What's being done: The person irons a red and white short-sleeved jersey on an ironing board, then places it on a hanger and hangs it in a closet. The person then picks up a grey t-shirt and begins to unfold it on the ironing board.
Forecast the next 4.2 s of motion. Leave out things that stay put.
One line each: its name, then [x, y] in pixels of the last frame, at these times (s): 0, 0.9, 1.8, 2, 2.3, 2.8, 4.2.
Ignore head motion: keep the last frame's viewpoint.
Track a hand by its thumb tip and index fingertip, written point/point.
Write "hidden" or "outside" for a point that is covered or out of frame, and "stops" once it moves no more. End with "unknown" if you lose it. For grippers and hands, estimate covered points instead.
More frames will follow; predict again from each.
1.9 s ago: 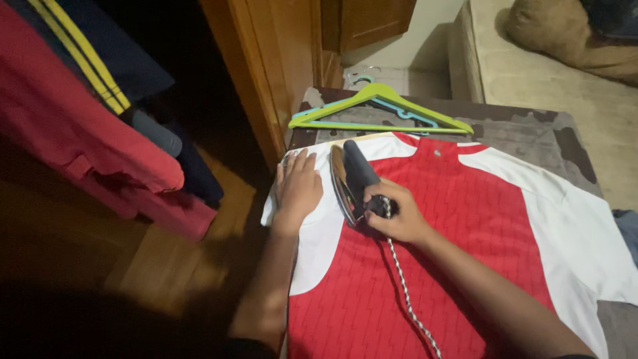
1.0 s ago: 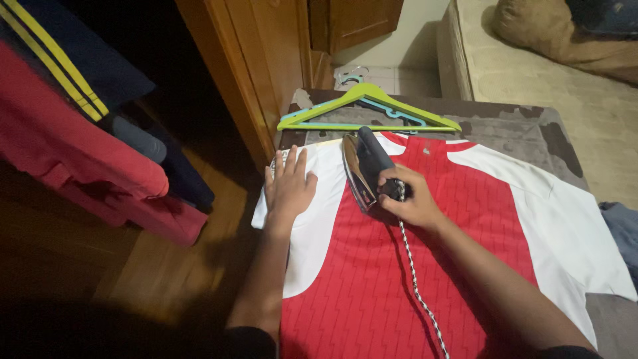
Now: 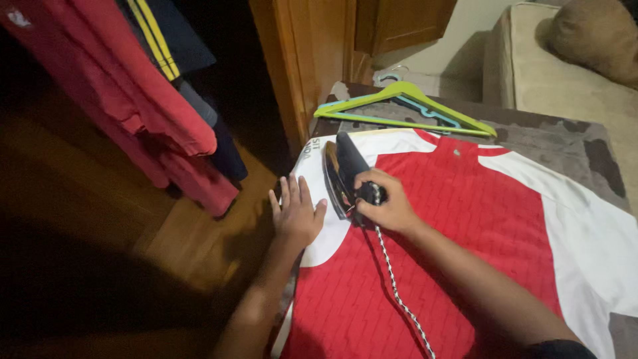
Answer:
dark-handled clothes iron: [347, 177] [324, 173] [311, 174] [303, 179] [306, 174] [321, 171] [358, 158]
red and white jersey: [444, 254] [432, 248] [430, 248] [428, 250] [425, 249] [422, 250] [441, 246]
left hand: [324, 200]/[298, 176] [320, 226]/[294, 199] [304, 231]/[280, 202] [292, 231]/[270, 201] [291, 232]/[278, 202] [305, 226]/[284, 204] [316, 173]/[297, 152]
right hand: [360, 203]/[360, 187] [334, 196]/[333, 180] [306, 192]/[311, 177] [290, 201]/[296, 184] [303, 194]/[307, 179] [338, 195]/[335, 181] [371, 186]/[368, 171]

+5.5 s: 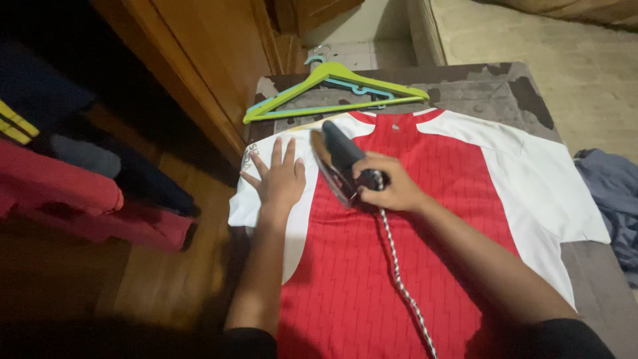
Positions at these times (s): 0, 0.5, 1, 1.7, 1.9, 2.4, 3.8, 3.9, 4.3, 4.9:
dark-handled clothes iron: [340, 165] [359, 163] [398, 177] [564, 276] [592, 312] [585, 314] [605, 262] stops
red and white jersey: [404, 234] [405, 232] [397, 239] [417, 231] [419, 230] [420, 233] [422, 237] [418, 234] [411, 234] [400, 237]
left hand: [301, 163]/[291, 140] [312, 160]/[291, 137] [320, 155]/[299, 131] [493, 249]/[491, 204] [506, 264]/[508, 221] [506, 260]/[512, 219] [333, 175]/[305, 150] [325, 170]/[297, 146] [336, 158]/[312, 133] [353, 142]/[347, 154]
right hand: [359, 192]/[358, 177] [384, 189]/[382, 176] [430, 205]/[429, 193] [617, 330]/[631, 320] outside outside [449, 188]/[437, 158] [458, 168]/[454, 139] [471, 131]/[480, 111] [406, 147]/[406, 138]

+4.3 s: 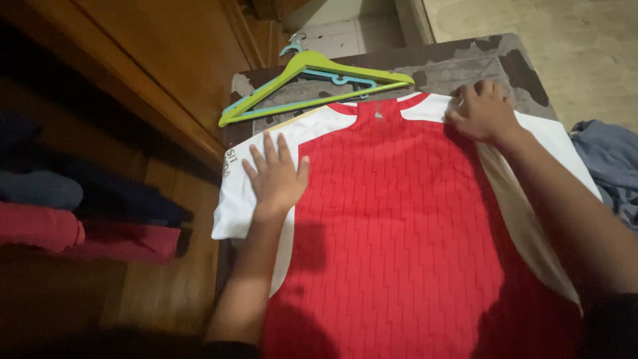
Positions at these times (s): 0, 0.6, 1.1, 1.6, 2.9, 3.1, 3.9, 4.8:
red and white jersey: [394, 234] [376, 245] [379, 245] [375, 253] [334, 229] [330, 223] [329, 229] [342, 244]
lime green hanger: [310, 66] [310, 66] [310, 66] [310, 66] [299, 59] [302, 60] [323, 39] [417, 101]
left hand: [305, 162]/[278, 137] [317, 147]/[315, 159] [348, 177]/[334, 185] [351, 169]/[343, 172] [288, 145]/[275, 138] [284, 141]/[276, 137] [276, 136]/[282, 147] [272, 135]/[281, 137]
right hand: [450, 116]/[459, 92] [374, 147]/[375, 137] [432, 152]/[439, 121] [411, 219]/[399, 209] [338, 89]/[354, 60] [341, 86]/[358, 63] [344, 111]/[369, 83] [472, 202]/[488, 175]

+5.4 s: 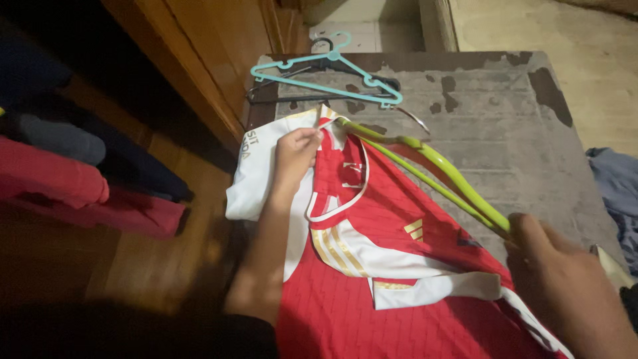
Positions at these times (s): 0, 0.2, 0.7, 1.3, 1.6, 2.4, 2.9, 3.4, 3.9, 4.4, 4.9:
red and white jersey: [369, 254] [363, 251] [363, 267] [371, 268] [370, 268] [365, 270] [365, 274] [363, 274] [390, 258] [392, 242] [406, 253]
lime green hanger: [424, 160] [386, 155] [332, 177] [346, 204] [351, 203] [332, 212] [307, 212] [332, 163] [430, 92] [462, 81] [474, 69]
left hand: [320, 133]/[320, 132] [324, 138]/[325, 135] [329, 162]/[333, 168] [309, 113]/[317, 124] [323, 115]/[328, 127] [287, 124]/[304, 135] [278, 146]/[289, 160] [291, 140]/[309, 140] [360, 155]/[363, 159] [381, 169]/[386, 163] [394, 191]/[388, 183]
right hand: [506, 249]/[512, 233] [472, 239]/[466, 219] [415, 249]/[391, 207] [435, 283]/[404, 221] [440, 285]/[409, 223] [413, 279]/[395, 220] [385, 269]/[369, 213] [375, 221]/[360, 179] [406, 173]/[417, 155] [443, 123]/[436, 100] [430, 97]/[442, 87]

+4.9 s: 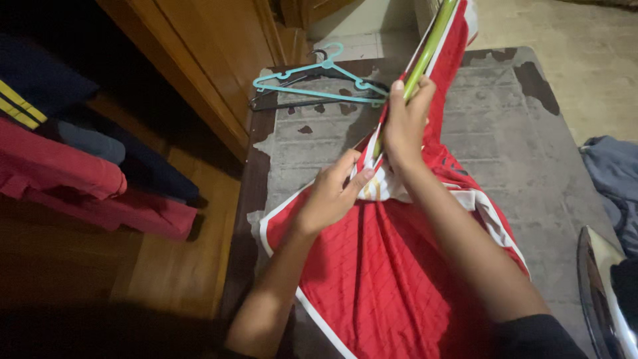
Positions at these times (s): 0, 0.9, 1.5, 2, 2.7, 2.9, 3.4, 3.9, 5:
red and white jersey: [389, 229] [381, 222] [364, 214] [346, 216] [340, 190] [340, 181] [339, 157] [336, 147] [332, 167]
lime green hanger: [427, 55] [397, 74] [371, 73] [328, 79] outside outside outside outside outside
left hand: [369, 171]/[365, 165] [305, 154]/[302, 142] [290, 132]/[282, 122] [299, 119]/[289, 114] [238, 92]/[239, 95] [233, 72]/[235, 74] [210, 54]/[207, 51] [181, 85]/[169, 83] [205, 74]/[196, 74]
right hand: [397, 86]/[409, 77] [411, 85]/[430, 59] [422, 103]/[412, 77] [414, 114]/[411, 101] [468, 61]/[469, 44] [461, 44]/[476, 23] outside outside [458, 31]/[453, 22]

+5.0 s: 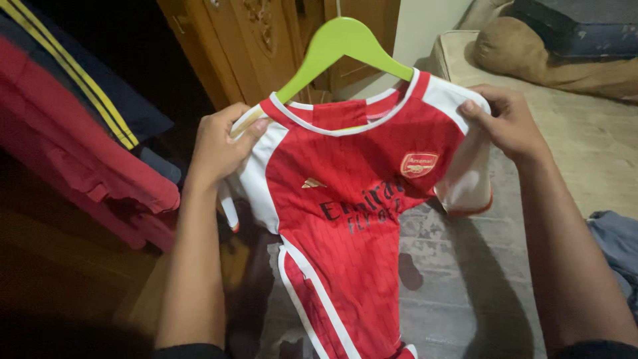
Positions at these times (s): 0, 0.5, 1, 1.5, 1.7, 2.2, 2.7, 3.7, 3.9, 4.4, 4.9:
red and white jersey: [354, 204] [338, 215] [293, 231] [290, 223] [286, 233] [256, 204] [150, 239] [5, 282] [8, 267] [47, 231] outside
lime green hanger: [344, 42] [308, 49] [194, 45] [201, 69] [235, 95] [64, 53] outside outside outside outside outside
red long-sleeved shirt: [75, 150] [75, 150] [75, 150] [75, 150] [75, 150] [75, 150] [75, 150] [75, 150] [75, 150] outside outside
left hand: [266, 122]/[257, 122] [225, 141]/[217, 139] [139, 167]/[117, 170] [173, 187]/[160, 189] [198, 200]/[194, 195] [130, 250]/[136, 227] [123, 309]/[91, 276] [22, 280]/outside outside outside outside
right hand: [460, 108]/[456, 101] [445, 123]/[431, 110] [368, 85]/[372, 73] [273, 156]/[276, 110] [247, 171]/[244, 125] [278, 150]/[291, 102] [214, 277]/[188, 237] [87, 200]/[54, 168] [45, 182]/[5, 138] [2, 130]/outside [37, 84]/outside

